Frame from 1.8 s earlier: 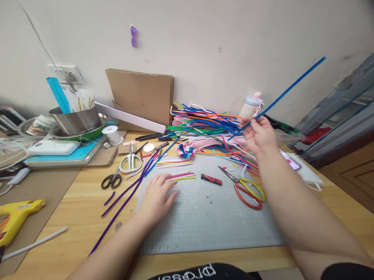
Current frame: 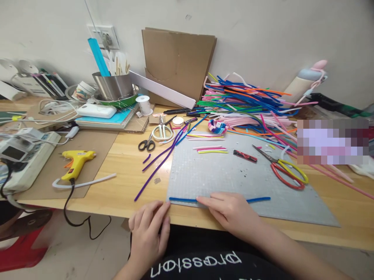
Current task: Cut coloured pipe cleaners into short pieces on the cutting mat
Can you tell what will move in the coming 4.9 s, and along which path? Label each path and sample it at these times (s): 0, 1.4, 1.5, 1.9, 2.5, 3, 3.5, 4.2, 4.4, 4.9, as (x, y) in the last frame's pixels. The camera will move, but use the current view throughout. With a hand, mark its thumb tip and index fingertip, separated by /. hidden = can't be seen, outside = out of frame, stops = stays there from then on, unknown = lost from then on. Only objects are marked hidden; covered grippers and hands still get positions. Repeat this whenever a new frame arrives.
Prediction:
dark blue pipe cleaner: (210, 201) (214, 202) (214, 202) (216, 203) (217, 204) (217, 204) (217, 204) (206, 200) (216, 202) (252, 177)
right hand: (210, 205)/(197, 201) (226, 205)/(218, 211) (226, 205)/(218, 211) (229, 204)/(224, 210) (237, 207)/(231, 214) (240, 209)/(237, 216) (234, 209)/(235, 214) (225, 211)/(230, 216) (233, 208)/(235, 216) (256, 150)/(250, 151)

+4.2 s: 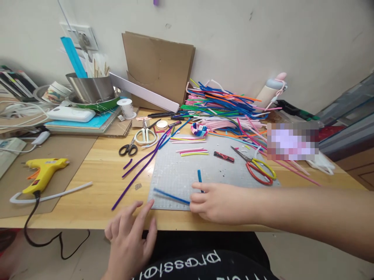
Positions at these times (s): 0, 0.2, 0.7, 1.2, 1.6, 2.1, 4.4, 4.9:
dark blue pipe cleaner: (187, 203) (192, 205) (222, 178) (214, 159) (216, 160) (216, 161) (216, 175) (220, 173)
scissors with red and yellow handles: (255, 165) (255, 165) (255, 165) (255, 165) (255, 165) (255, 165) hidden (252, 188)
left hand: (150, 217)/(154, 202) (174, 212)/(183, 204) (228, 157)/(221, 161) (222, 161)/(216, 163) (219, 166)/(214, 168) (218, 166)/(219, 168) (222, 169)/(221, 171) (224, 169)/(224, 178)
right hand: (204, 212)/(209, 217) (207, 209)/(209, 216) (225, 153)/(221, 154) (220, 160)/(217, 158) (221, 163)/(220, 162) (225, 155)/(223, 154) unknown

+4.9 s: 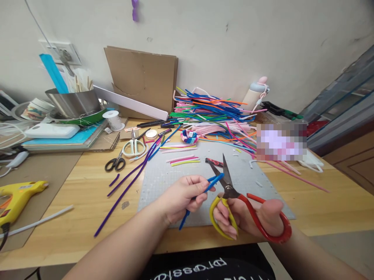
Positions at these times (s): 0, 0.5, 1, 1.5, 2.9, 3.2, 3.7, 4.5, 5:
dark blue pipe cleaner: (207, 187) (208, 185) (203, 185) (196, 179) (198, 173) (193, 173) (193, 173) (188, 174) (188, 174)
light blue pipe cleaner: hidden hidden hidden hidden hidden hidden (236, 145) (233, 138) (199, 212)
scissors with red and yellow handles: (241, 201) (242, 203) (248, 203) (250, 167) (252, 170) stops
left hand: (211, 182)/(212, 191) (210, 181)/(210, 189) (208, 180)/(203, 186) (198, 181)/(200, 184) (191, 174)/(193, 175) (188, 172)/(191, 174) (189, 174)/(192, 176) (159, 153)/(160, 148) (162, 228)/(171, 223)
right hand: (282, 202)/(229, 220) (289, 210)/(231, 222) (259, 197)/(247, 220) (247, 169)/(253, 174) (204, 169)/(201, 171) (248, 144)/(246, 145) (224, 143)/(224, 144) (251, 141)/(247, 143) (218, 209)/(216, 214)

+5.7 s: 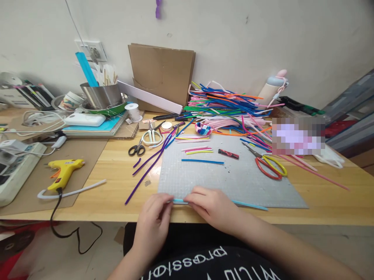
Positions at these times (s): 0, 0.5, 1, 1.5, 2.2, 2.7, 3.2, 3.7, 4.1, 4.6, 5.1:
light blue pipe cleaner: (210, 202) (207, 201) (207, 201) (201, 198) (205, 200) (205, 201) (204, 200) (204, 201) (196, 200) (195, 202) (235, 169)
left hand: (168, 205)/(172, 199) (151, 216)/(155, 206) (155, 216)/(159, 200) (157, 216)/(161, 199) (157, 214)/(160, 199) (156, 214)/(160, 200) (156, 214)/(161, 200) (156, 214)/(161, 199) (156, 215)/(161, 199) (147, 219)/(149, 208) (238, 172)/(238, 174)
right hand: (191, 203)/(184, 205) (181, 200)/(178, 204) (181, 201)/(177, 204) (212, 196)/(208, 201) (222, 200)/(217, 206) (224, 202)/(223, 209) (226, 202)/(221, 208) (223, 202)/(226, 207) (212, 206)/(219, 208) (212, 204)/(216, 206) (248, 168)/(244, 172)

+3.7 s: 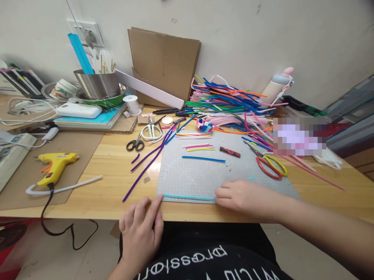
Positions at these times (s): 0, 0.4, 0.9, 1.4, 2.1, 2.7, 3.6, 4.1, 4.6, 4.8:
light blue pipe cleaner: (206, 199) (197, 198) (196, 200) (245, 168) (236, 166) (227, 181) (211, 173) (206, 171) (211, 166) (213, 166)
scissors with red and yellow handles: (267, 161) (267, 161) (267, 161) (267, 161) (267, 161) (267, 161) (263, 158) (281, 154) (260, 187) (254, 192)
left hand: (155, 212)/(161, 197) (155, 212)/(161, 196) (146, 217)/(149, 206) (248, 171)/(246, 174) (237, 160)/(231, 166) (233, 158)/(224, 166) (228, 155)/(227, 160) (220, 148)/(217, 154) (221, 144)/(220, 155) (221, 145)/(221, 156)
right hand: (224, 200)/(228, 206) (214, 205)/(220, 207) (213, 202)/(218, 205) (260, 168)/(254, 171) (238, 157)/(232, 157) (228, 157)/(227, 157) (262, 154)/(261, 153) (282, 154)/(277, 154) (308, 191)/(249, 195) (296, 197)/(245, 201)

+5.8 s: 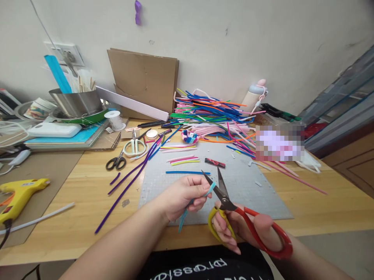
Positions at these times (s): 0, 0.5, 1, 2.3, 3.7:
light blue pipe cleaner: (195, 202) (190, 202) (189, 191) (191, 174) (189, 168)
scissors with red and yellow handles: (237, 212) (244, 208) (245, 169) (250, 170) (250, 170)
left hand: (214, 187)/(208, 196) (212, 184)/(206, 192) (189, 167)/(190, 161) (187, 173)/(190, 169) (159, 158)/(171, 156)
right hand: (269, 220)/(225, 230) (250, 203)/(239, 225) (238, 173)/(240, 173) (274, 160)/(269, 160) (220, 150)/(230, 160)

